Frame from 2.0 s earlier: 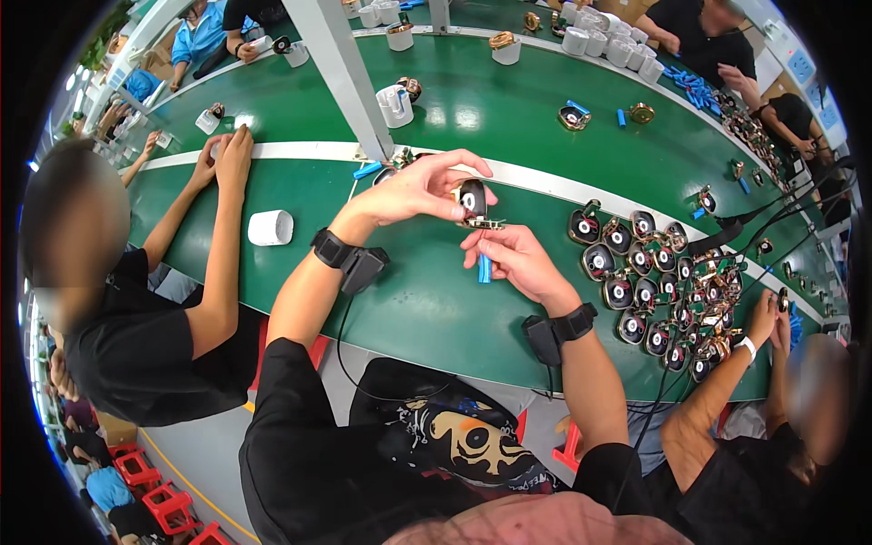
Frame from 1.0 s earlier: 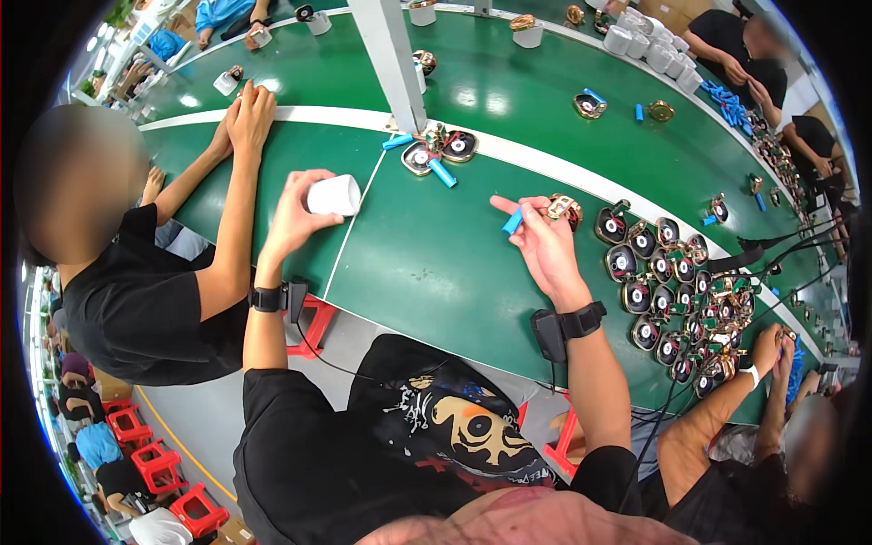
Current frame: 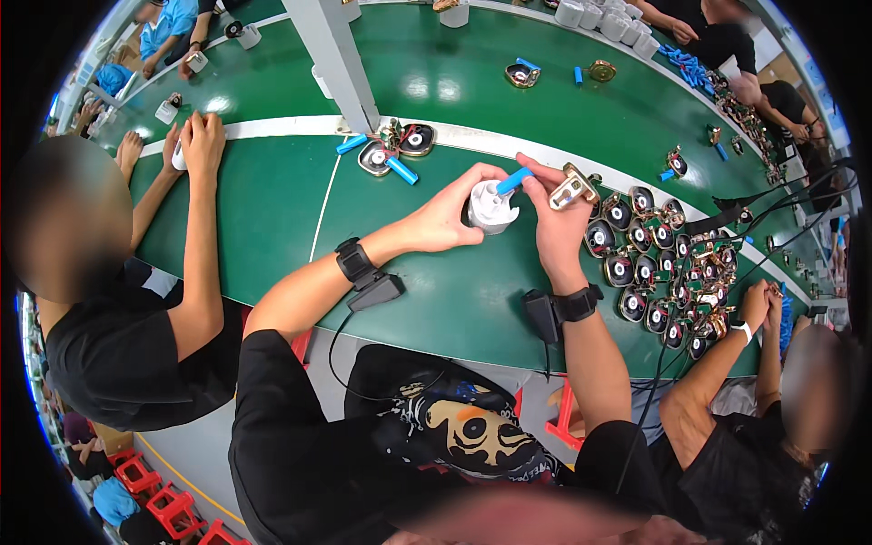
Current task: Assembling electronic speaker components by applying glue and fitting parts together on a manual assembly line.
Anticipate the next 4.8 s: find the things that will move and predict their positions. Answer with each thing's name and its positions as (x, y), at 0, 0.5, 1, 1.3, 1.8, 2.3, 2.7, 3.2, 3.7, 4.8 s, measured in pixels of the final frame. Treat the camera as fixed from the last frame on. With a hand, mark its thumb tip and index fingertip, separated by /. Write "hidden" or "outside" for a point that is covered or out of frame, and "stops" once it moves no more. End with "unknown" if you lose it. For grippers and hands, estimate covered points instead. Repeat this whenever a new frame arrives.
white plastic housing: (492, 206) (478, 215) (477, 202) (493, 195) (492, 89) (486, 81) stops
gold speaker assembly with blue battery: (572, 187) (525, 181) (514, 173) (540, 181) (539, 93) (529, 79) stops
gold speaker assembly with blue battery: (519, 75) (519, 75) (519, 75) (519, 75) (519, 75) (492, 32) (472, 3) (340, 189) hidden (340, 193)
gold speaker assembly with blue battery: (676, 163) (676, 163) (676, 163) (676, 163) (676, 163) (676, 163) (676, 163) (676, 163) (676, 163) (546, 182)
left hand: (485, 234)/(506, 181) (501, 242)/(510, 193) (499, 240)/(512, 194) (494, 228)/(499, 179) (460, 101)/(476, 67) (479, 74)/(467, 49) (479, 17)/(468, 7) (350, 204)/(340, 161) (447, 191)/(466, 145) (486, 189)/(485, 177)
right hand: (524, 180)/(525, 163) (510, 204)/(502, 191) (499, 187)/(494, 168) (495, 188)/(490, 173) (482, 199)/(484, 185) (479, 203)/(480, 193) (483, 201)/(484, 192) (480, 206)/(481, 195) (479, 203)/(480, 194) (479, 202)/(461, 175)

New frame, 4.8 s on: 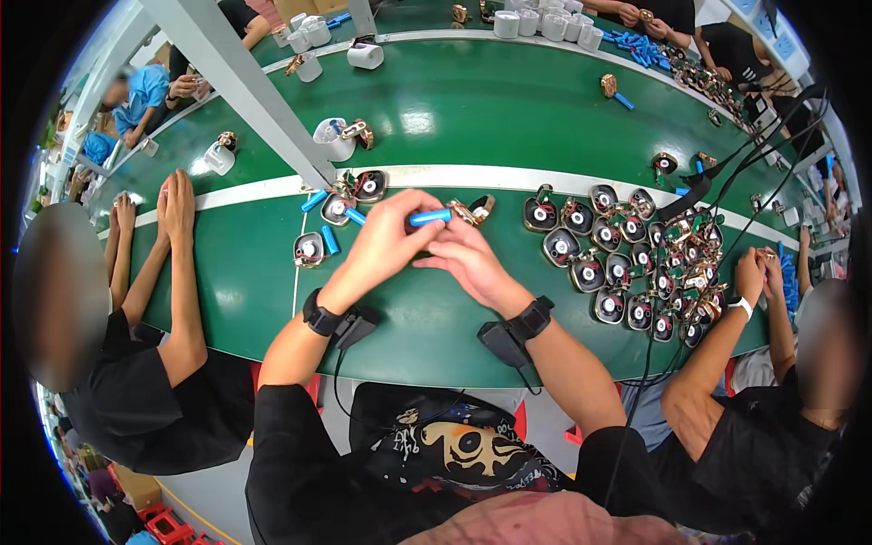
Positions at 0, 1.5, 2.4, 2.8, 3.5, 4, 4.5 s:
gold speaker assembly with blue battery: (470, 211) (424, 209) (420, 212) (416, 211) (448, 203) (519, 180) (485, 190)
left hand: (438, 224)/(436, 212) (426, 227)/(416, 196) (421, 226)/(411, 198) (421, 229)/(407, 197) (431, 240)/(421, 195) (439, 172)/(434, 131) (533, 98)/(534, 86)
right hand: (433, 237)/(415, 213) (446, 253)/(428, 262) (431, 250)/(426, 246) (442, 239)/(449, 219) (466, 212)/(448, 213) (486, 192)/(470, 185) (440, 226)/(434, 220)

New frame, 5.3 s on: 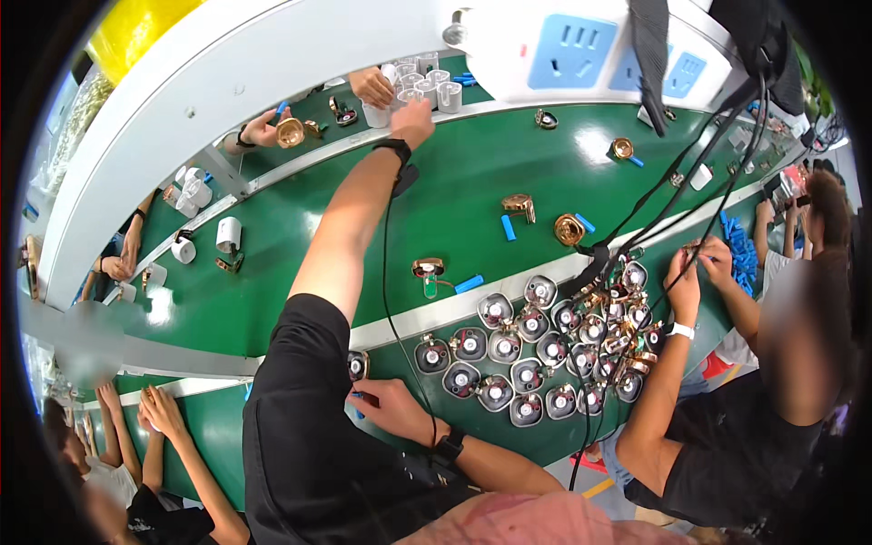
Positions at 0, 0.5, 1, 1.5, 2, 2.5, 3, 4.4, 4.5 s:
gold speaker assembly with blue battery: (356, 365) (354, 364) (353, 363) (352, 361) (339, 384) (341, 377) (350, 374) (318, 406) (306, 407)
white plastic housing: hidden hidden hidden hidden hidden (225, 446) (243, 460) (308, 451) (310, 449)
white plastic housing: hidden hidden hidden (380, 142) (305, 359) (217, 413) (212, 428) stops
left hand: (423, 122)/(421, 109) (467, 109)/(454, 100) (432, 105)/(428, 101) (361, 142)/(359, 143) (284, 381)/(280, 372) (218, 437)/(208, 424) (255, 459)/(230, 441) (376, 409)/(357, 373) (377, 407)/(357, 369)
right hand: (354, 402)/(350, 392) (377, 386)/(373, 388) (369, 393)/(357, 383) (363, 377)/(357, 372) (367, 362)/(360, 356) (362, 366)/(357, 360) (370, 365)/(364, 359) (368, 388)/(363, 378) (364, 386)/(361, 378)

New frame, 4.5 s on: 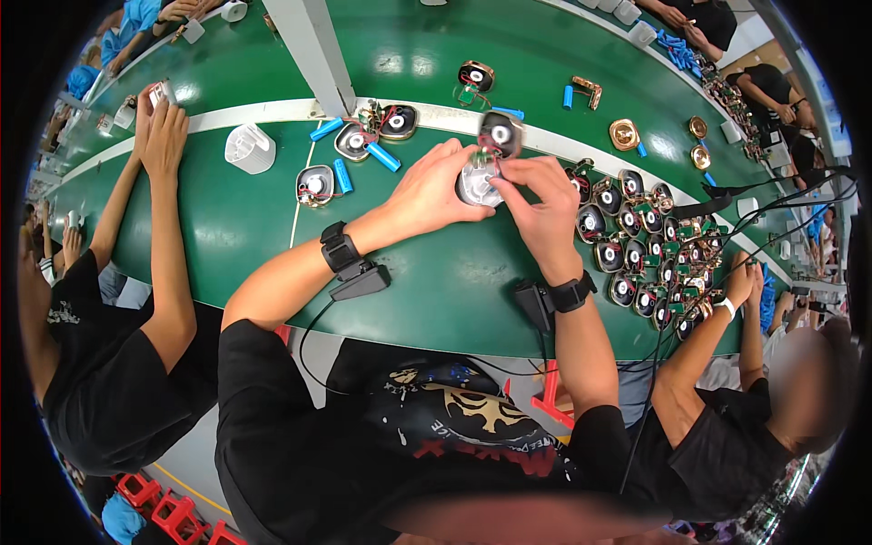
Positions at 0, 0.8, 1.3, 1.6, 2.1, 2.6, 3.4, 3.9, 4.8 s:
gold speaker assembly with blue battery: (499, 134) (518, 144) (430, 14) (410, 17) (351, 31) stops
white plastic housing: (480, 184) (483, 188) (392, 21) (390, 24) (378, 44) stops
white plastic housing: (249, 149) (249, 149) (249, 149) (249, 149) (249, 149) (249, 149) (484, 192) (489, 192) (491, 199)
gold speaker assembly with blue battery: (476, 76) (476, 76) (476, 76) (476, 76) (516, 137) (521, 156) (574, 156) (571, 156) (523, 158)
left hand: (486, 214)/(484, 162) (484, 210)/(475, 155) (405, 32)/(376, 9) (400, 38)/(414, 6) (509, 139)/(520, 132) (263, 130)/(239, 97) (483, 220)/(485, 161) (491, 226)/(495, 165) (494, 230)/(495, 167)
right hand: (502, 177)/(506, 166) (495, 170)/(497, 150) (495, 166)/(497, 160) (494, 171)/(493, 169) (502, 163)/(508, 145) (484, 176)/(461, 160) (510, 169)/(508, 144) (513, 172)/(510, 154) (500, 169)/(503, 153)

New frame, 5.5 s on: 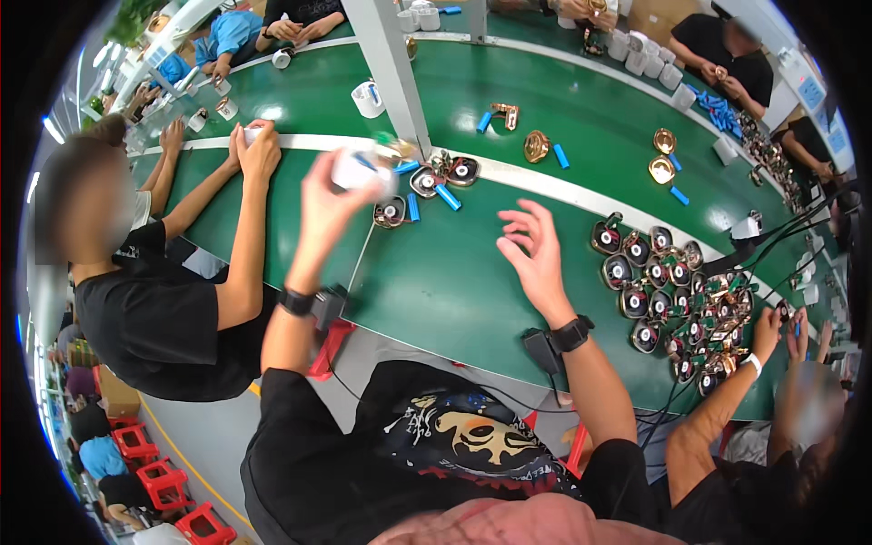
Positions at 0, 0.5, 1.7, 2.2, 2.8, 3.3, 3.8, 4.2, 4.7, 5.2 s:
white plastic housing: (360, 170) (331, 100) stops
gold speaker assembly with blue battery: (395, 147) hidden hidden hidden (355, 95) stops
gold speaker assembly with blue battery: (505, 116) (505, 116) (537, 151) (389, 159) (370, 182) stops
gold speaker assembly with blue battery: (535, 146) (535, 146) (549, 158) (419, 154) (393, 171) stops
gold speaker assembly with blue battery: (661, 170) (661, 170) (661, 170) (661, 170) (661, 170) (661, 170) (625, 143) (630, 150) (498, 203) (519, 210)
gold speaker assembly with blue battery: (664, 142) (664, 142) (664, 142) (664, 142) (664, 142) (664, 142) (624, 123) (600, 117) (531, 139) (460, 168)
left hand: (380, 186)/(358, 155) (358, 131)/(334, 112) (533, 165)/(538, 142) (411, 180)/(406, 157) (380, 182)/(380, 147) (584, 169)/(605, 120) (578, 160)/(604, 124) (561, 144)/(571, 130) (476, 233)/(488, 203) (460, 231)/(463, 202)
right hand: (506, 231)/(515, 207) (487, 248)/(488, 240) (486, 245)/(485, 242) (489, 246)/(487, 241) (484, 248)/(484, 241) (483, 246)/(484, 242) (479, 247)/(481, 243) (483, 244)/(483, 241) (505, 230)/(518, 204) (527, 224)/(531, 225)

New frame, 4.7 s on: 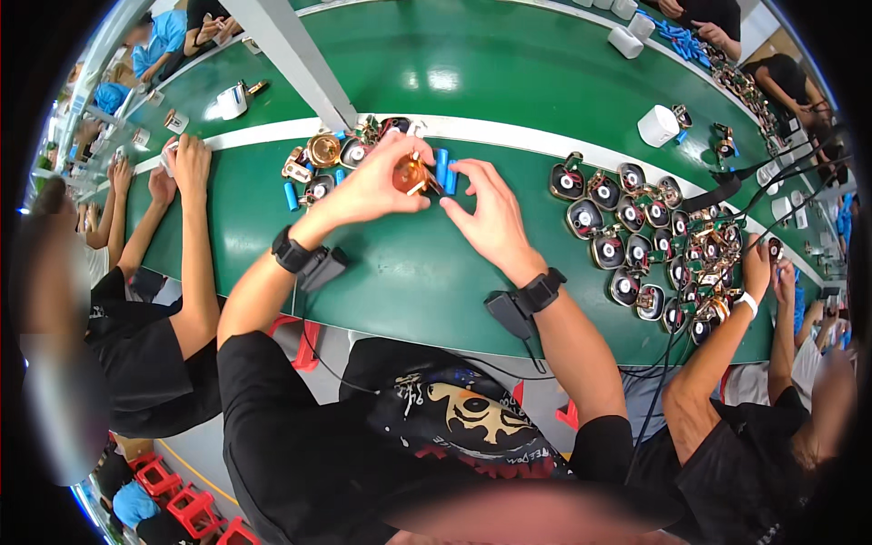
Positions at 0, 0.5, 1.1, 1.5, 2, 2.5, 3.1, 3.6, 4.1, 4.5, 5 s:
gold speaker assembly with blue battery: (410, 174) (438, 180) (507, 147) (593, 150) (590, 149) (587, 147) (509, 127) (475, 127) (498, 139) (535, 160) (536, 87)
gold speaker assembly with blue battery: (461, 88) (388, 134) (393, 161) stops
white plastic housing: (658, 125) (658, 125) (658, 125) (658, 125) (620, 113) (466, 149) (462, 178) (460, 178) (476, 194) (462, 197) (464, 73)
left hand: (421, 201)/(429, 166) (403, 202)/(402, 170) (452, 208)/(455, 170) (473, 202)/(478, 172) (618, 121)/(624, 85) (469, 192)/(455, 122) (479, 213)/(453, 160) (486, 206)/(452, 151) (485, 220)/(467, 170) (476, 228)/(449, 174) (463, 102)/(454, 52)
right hand: (454, 192)/(464, 162) (478, 181)/(483, 182) (465, 179)/(453, 165) (485, 165)/(483, 145) (454, 189)/(450, 181) (494, 164)/(485, 149) (508, 171)/(508, 147) (489, 174)/(485, 156) (497, 179)/(493, 152) (472, 187)/(464, 154) (450, 185)/(463, 153)

